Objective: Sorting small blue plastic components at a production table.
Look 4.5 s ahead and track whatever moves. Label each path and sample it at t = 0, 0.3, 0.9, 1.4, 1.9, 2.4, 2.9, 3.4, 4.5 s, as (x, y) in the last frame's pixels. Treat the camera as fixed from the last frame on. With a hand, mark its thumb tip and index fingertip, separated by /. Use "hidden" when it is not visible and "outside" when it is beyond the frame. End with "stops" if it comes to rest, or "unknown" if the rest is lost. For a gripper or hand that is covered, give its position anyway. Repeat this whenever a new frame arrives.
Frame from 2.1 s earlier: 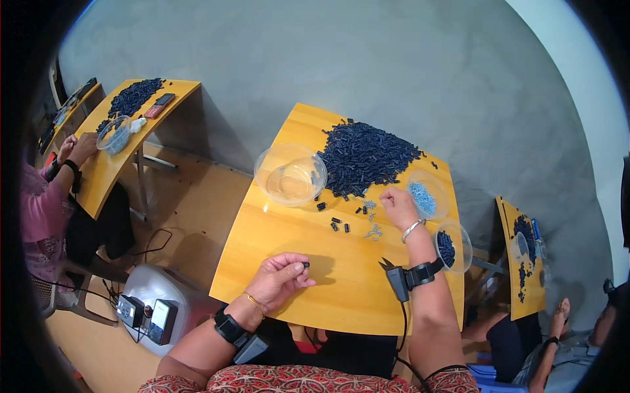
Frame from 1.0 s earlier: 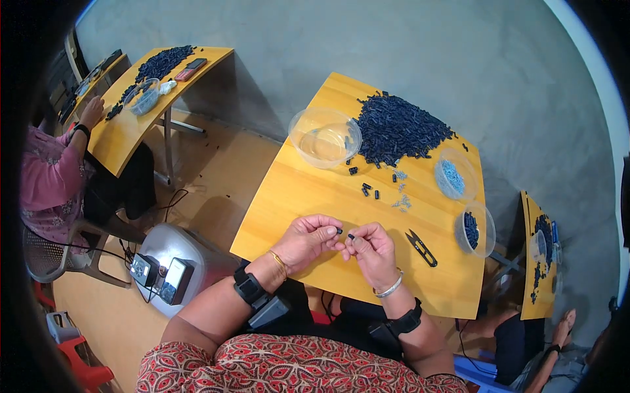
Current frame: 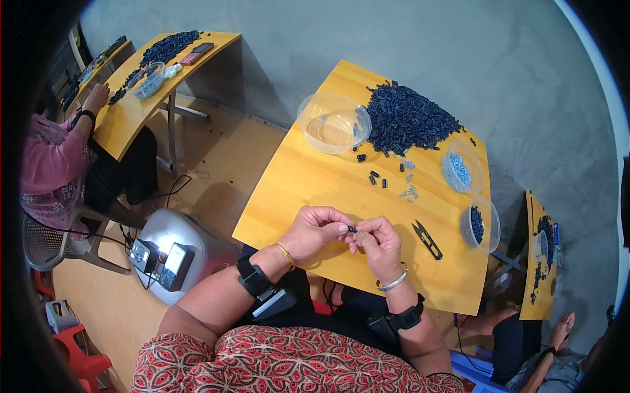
small dark blue plastic housing: (349, 229) (351, 231) (353, 230) (345, 217) (354, 229) (352, 234) (353, 236) hidden (354, 212)
small dark blue plastic insert: (354, 231) (355, 233) (354, 231) (349, 219) (357, 230) hidden hidden hidden hidden
left hand: (343, 229)/(350, 228) (345, 231)/(351, 229) (346, 231)/(351, 229) (338, 218)/(344, 216) (348, 232)/(356, 222) (351, 239)/(355, 233) (349, 239)/(350, 235) (345, 245)/(347, 245) (348, 211)/(353, 212)
right hand: (357, 234)/(359, 232) (357, 236)/(359, 236) (355, 234)/(358, 234) (366, 226)/(362, 219) (358, 235)/(359, 234) (358, 241)/(357, 241) (370, 223)/(370, 221) (355, 227)/(356, 232) (376, 237)/(377, 232)

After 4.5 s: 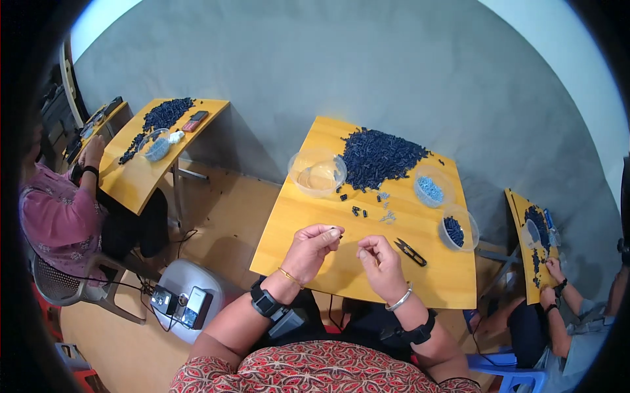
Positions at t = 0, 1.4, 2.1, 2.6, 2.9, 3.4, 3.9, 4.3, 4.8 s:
black thread snips: (411, 253) (411, 253) (410, 248) (392, 240) (370, 252) (363, 256) stops
small dark blue plastic housing: (341, 236) (358, 249) (337, 239) (337, 241) (340, 242) (344, 243) stops
small dark blue plastic insert: hidden (364, 248) (338, 235) (339, 236) (342, 237) (347, 240) stops
left hand: (336, 236)/(340, 236) (349, 252)/(353, 248) (330, 240)/(340, 241) (330, 240)/(343, 243) (332, 240)/(345, 241) (335, 243)/(346, 241) (338, 245)/(349, 242) (335, 243)/(347, 242) (339, 247)/(349, 245)
right hand: (362, 253)/(362, 249) (366, 252)/(369, 246) (413, 261)/(418, 254) (391, 253)/(386, 242) (368, 261)/(363, 244) (365, 266)/(356, 244) (366, 263)/(360, 238) (365, 264)/(355, 243) (367, 263)/(358, 237)

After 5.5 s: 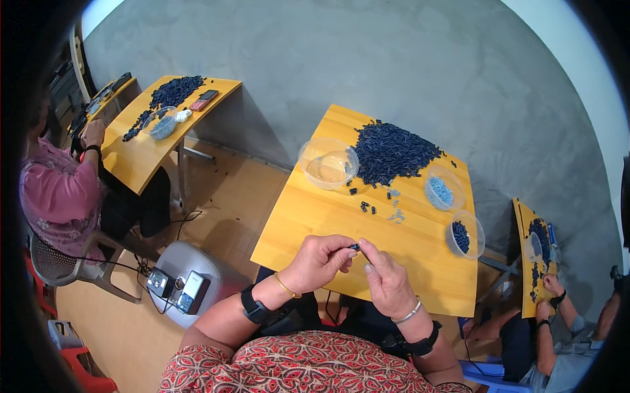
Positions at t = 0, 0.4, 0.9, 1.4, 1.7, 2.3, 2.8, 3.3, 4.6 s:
black thread snips: (366, 258) (365, 255) (363, 250) (381, 258) (379, 256) (375, 253) (381, 261) (402, 240) (407, 246)
small dark blue plastic housing: (353, 247) (354, 244) (351, 234) (368, 246) (364, 252) (365, 237) (370, 249) (360, 237) (345, 258)
small dark blue plastic insert: (356, 247) (357, 243) (365, 244) (374, 246) (369, 252) (369, 235) (375, 249) (365, 237) hidden
left hand: (352, 253)/(356, 251) (350, 251)/(353, 244) (342, 242)/(345, 236) (354, 256)/(363, 244) (363, 260)/(370, 252) (360, 243)/(365, 234) (361, 256)/(370, 246) (353, 243)/(358, 235) (347, 264)/(343, 261)
right hand: (370, 266)/(364, 241) (368, 265)/(362, 243) (363, 259)/(360, 234) (381, 261)/(383, 241) (377, 264)/(374, 249) (370, 262)/(372, 237) (379, 264)/(379, 247) (404, 253)/(406, 236) (352, 263)/(354, 262)

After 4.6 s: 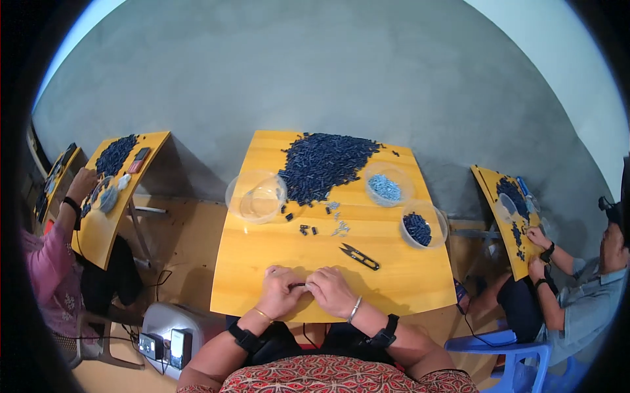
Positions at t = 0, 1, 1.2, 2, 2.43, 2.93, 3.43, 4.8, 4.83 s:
small dark blue plastic housing: (299, 285) (432, 224) hidden hidden hidden hidden hidden hidden hidden
small dark blue plastic housing: (314, 231) (314, 231) (314, 231) hidden hidden (286, 270) (292, 271) (302, 280) (301, 279)
left hand: (303, 290)/(299, 287) (301, 284)/(304, 284) (303, 284)/(307, 284) (289, 273)/(296, 270) (280, 272)/(287, 268) (281, 271)/(288, 270) (291, 279)/(295, 274) (299, 286)/(301, 283) (297, 284)/(299, 281)
right hand: (308, 288)/(310, 286) (431, 229)/(431, 225) (405, 224)/(406, 218) (306, 253)/(305, 250) (298, 263)/(294, 261) (345, 213)/(344, 211) (346, 225)/(346, 222) (300, 230)/(303, 227) (301, 230)/(304, 226)

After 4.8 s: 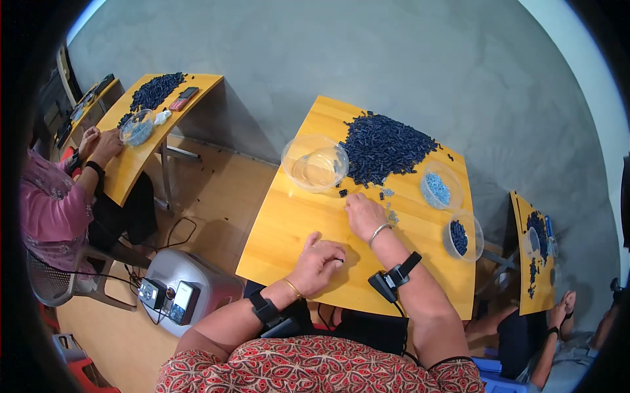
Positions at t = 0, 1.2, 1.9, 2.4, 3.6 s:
small dark blue plastic housing: (340, 260) (334, 245) (340, 250) stops
tiny grey-blue plastic part: hidden (354, 252) (351, 250) (350, 252) (342, 257)
left hand: (335, 265)/(339, 262) (331, 252)/(335, 245) (334, 257)/(341, 250) (336, 260)/(340, 251) (334, 257)/(338, 256)
right hand: (349, 209)/(352, 207) (355, 254)/(356, 252) (353, 253)/(353, 250) (352, 254)/(352, 252) (347, 258)/(343, 256)

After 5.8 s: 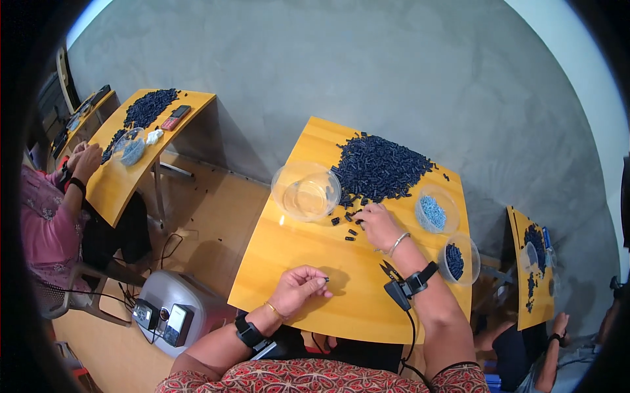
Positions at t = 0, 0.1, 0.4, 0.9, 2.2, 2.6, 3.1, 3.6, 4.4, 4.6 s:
left hand: (320, 282)/(323, 281) (320, 282)/(324, 281) (320, 282)/(324, 281) (321, 281)/(325, 279) (322, 276)/(327, 274) (325, 278)/(331, 279) (320, 270)/(323, 267) (324, 277)/(330, 273) (323, 278)/(325, 271) (328, 281)/(332, 275)
right hand: (365, 220)/(356, 216) (366, 215)/(358, 211) (356, 214)/(352, 212) (353, 223)/(349, 222) (341, 283)/(345, 281) (337, 291)/(339, 289) (327, 278)/(330, 274) (329, 275)/(334, 273) (334, 287)/(335, 283) (344, 284)/(343, 283)

